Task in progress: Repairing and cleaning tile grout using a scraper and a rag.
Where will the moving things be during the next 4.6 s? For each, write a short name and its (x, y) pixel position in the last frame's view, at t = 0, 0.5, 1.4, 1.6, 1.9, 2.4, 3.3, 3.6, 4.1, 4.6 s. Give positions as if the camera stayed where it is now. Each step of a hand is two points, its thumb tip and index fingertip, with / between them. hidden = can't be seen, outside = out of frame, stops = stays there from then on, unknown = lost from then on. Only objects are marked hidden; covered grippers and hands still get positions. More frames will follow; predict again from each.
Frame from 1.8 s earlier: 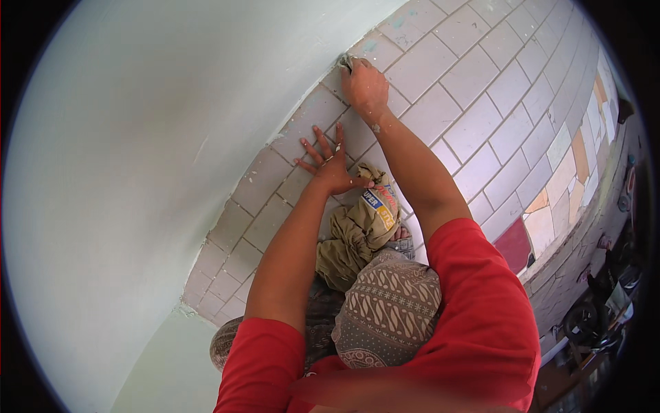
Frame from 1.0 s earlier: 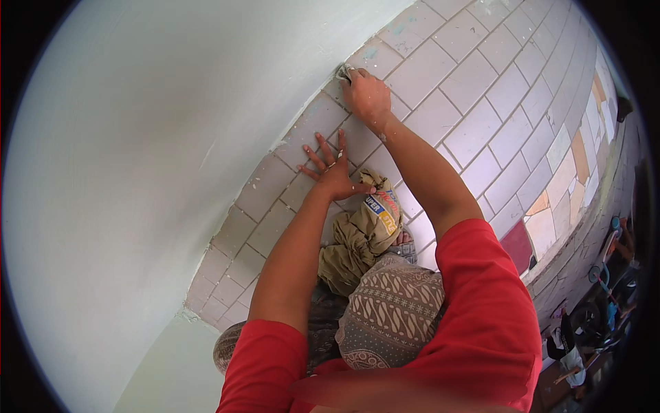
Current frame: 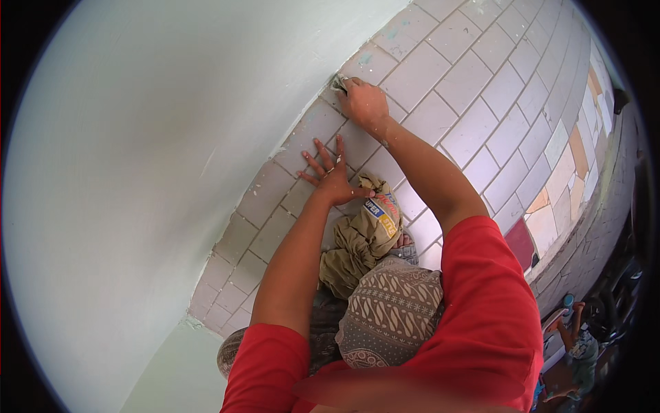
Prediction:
small grey-green scrubbing pad: (339, 84) (368, 47) (343, 72) (344, 76) (339, 81) (333, 79) (336, 80) (345, 76) (342, 79) (350, 73)
right hand: (339, 90)/(345, 82) (364, 55)/(371, 53) (343, 80)/(349, 77) (347, 81)/(352, 75) (343, 88)/(347, 79) (339, 84)/(345, 77) (335, 89)/(341, 82) (338, 89)/(345, 83) (335, 91)/(342, 84) (343, 85)/(349, 81)

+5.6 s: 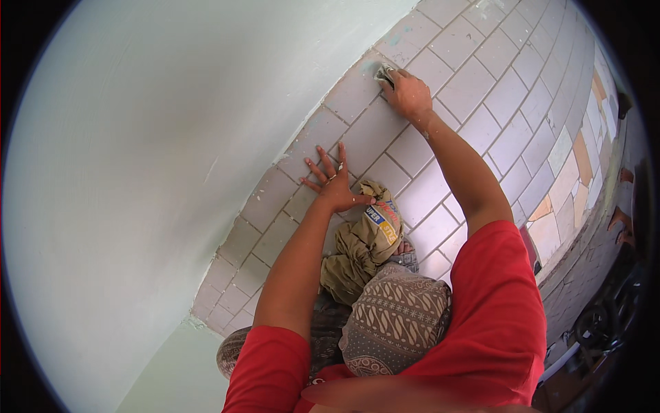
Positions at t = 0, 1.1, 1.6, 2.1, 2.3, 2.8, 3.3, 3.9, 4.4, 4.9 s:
small grey-green scrubbing pad: (384, 74) (394, 65) (378, 76) (380, 61) (396, 54) (378, 60) (343, 97) (337, 93) (339, 97) (333, 104)
right hand: (383, 82)/(388, 76) (390, 76)/(398, 69) (380, 84)/(381, 79) (384, 68)/(386, 65) (391, 61)/(395, 56) (375, 66)/(381, 62) (340, 102)/(351, 94) (334, 104)/(341, 98) (333, 106)/(343, 100) (328, 113)/(334, 104)

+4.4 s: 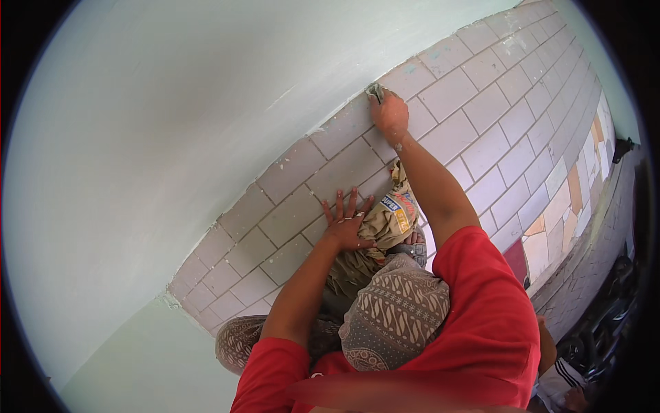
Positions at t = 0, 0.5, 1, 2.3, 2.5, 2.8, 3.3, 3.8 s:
small grey-green scrubbing pad: (375, 92) (369, 97) (364, 100) (369, 99) (362, 103) (368, 96) (361, 103) (355, 107)
right hand: (370, 99)/(377, 97) (363, 103)/(369, 98) (355, 110)/(364, 105) (360, 107)/(370, 102) (356, 111)/(365, 105) (361, 105)/(369, 100) (356, 110)/(365, 104) (349, 114)/(358, 108)

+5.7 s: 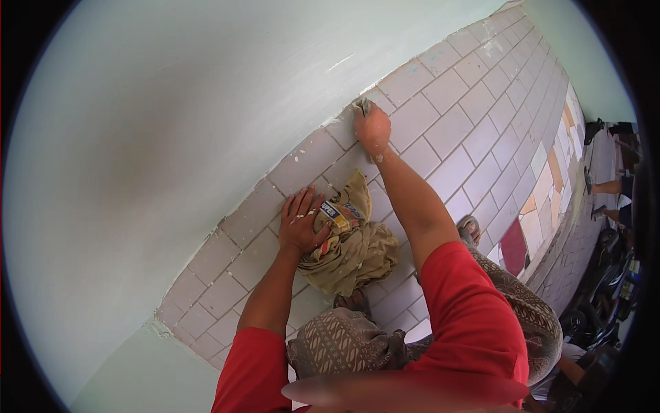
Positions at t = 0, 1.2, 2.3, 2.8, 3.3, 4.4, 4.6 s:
small grey-green scrubbing pad: (362, 106) (343, 123) (383, 95) (355, 113) (353, 116) (350, 129) (350, 139)
right hand: (351, 113)/(359, 109) (340, 128)/(349, 120) (378, 99)/(386, 98) (351, 123)/(357, 119) (350, 124)/(357, 119) (347, 137)/(355, 131) (349, 146)/(352, 142)

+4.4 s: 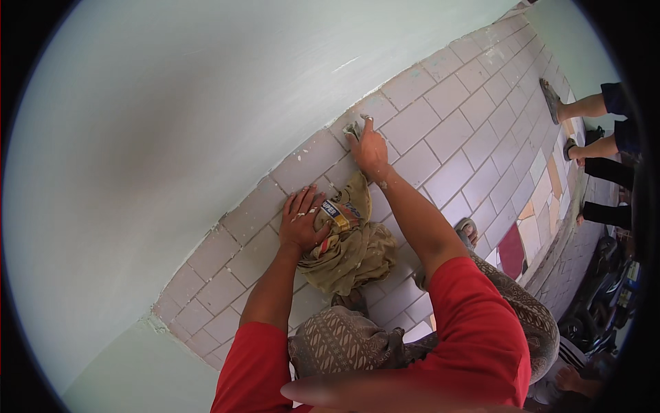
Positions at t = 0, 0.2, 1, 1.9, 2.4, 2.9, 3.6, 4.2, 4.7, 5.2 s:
small grey-green scrubbing pad: (354, 130) (353, 140) (416, 161) (385, 90) (379, 91) (380, 94) (374, 97) (369, 100) (357, 108) (355, 112)
right hand: (350, 138)/(358, 132) (352, 146)/(355, 143) (428, 166)/(419, 165) (390, 93)/(392, 90) (381, 95)/(386, 94) (380, 97)/(385, 96) (376, 99)/(380, 100) (369, 103)/(373, 104) (359, 112)/(364, 111) (353, 115)/(358, 115)

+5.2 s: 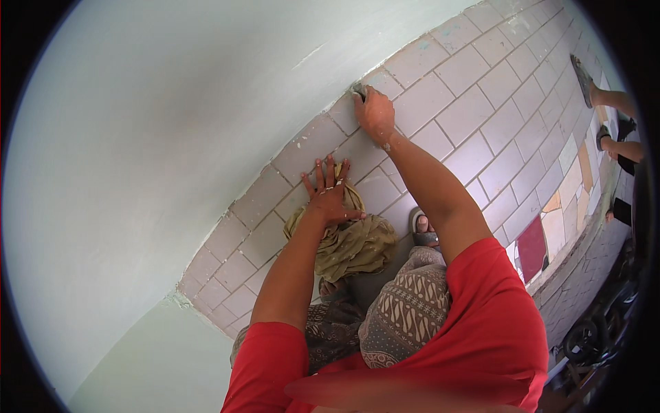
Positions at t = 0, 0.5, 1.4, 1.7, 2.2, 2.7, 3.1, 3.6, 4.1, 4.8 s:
small grey-green scrubbing pad: (359, 91) (355, 95) (341, 108) (337, 112) (345, 120) (373, 99) (357, 100) (355, 101) (348, 102) (344, 105)
left hand: (364, 220)/(344, 161) (365, 221)/(346, 161) (364, 222)/(345, 163) (364, 222)/(345, 162) (352, 227)/(352, 167) (342, 233)/(342, 174) stops
right hand: (356, 95)/(364, 93) (353, 100)/(360, 97) (340, 113)/(347, 109) (335, 116)/(343, 112) (346, 126)/(351, 121) (364, 106)/(372, 103) (347, 106)/(355, 103) (345, 107)/(355, 103) (342, 107)/(354, 104) (340, 109)/(351, 106)

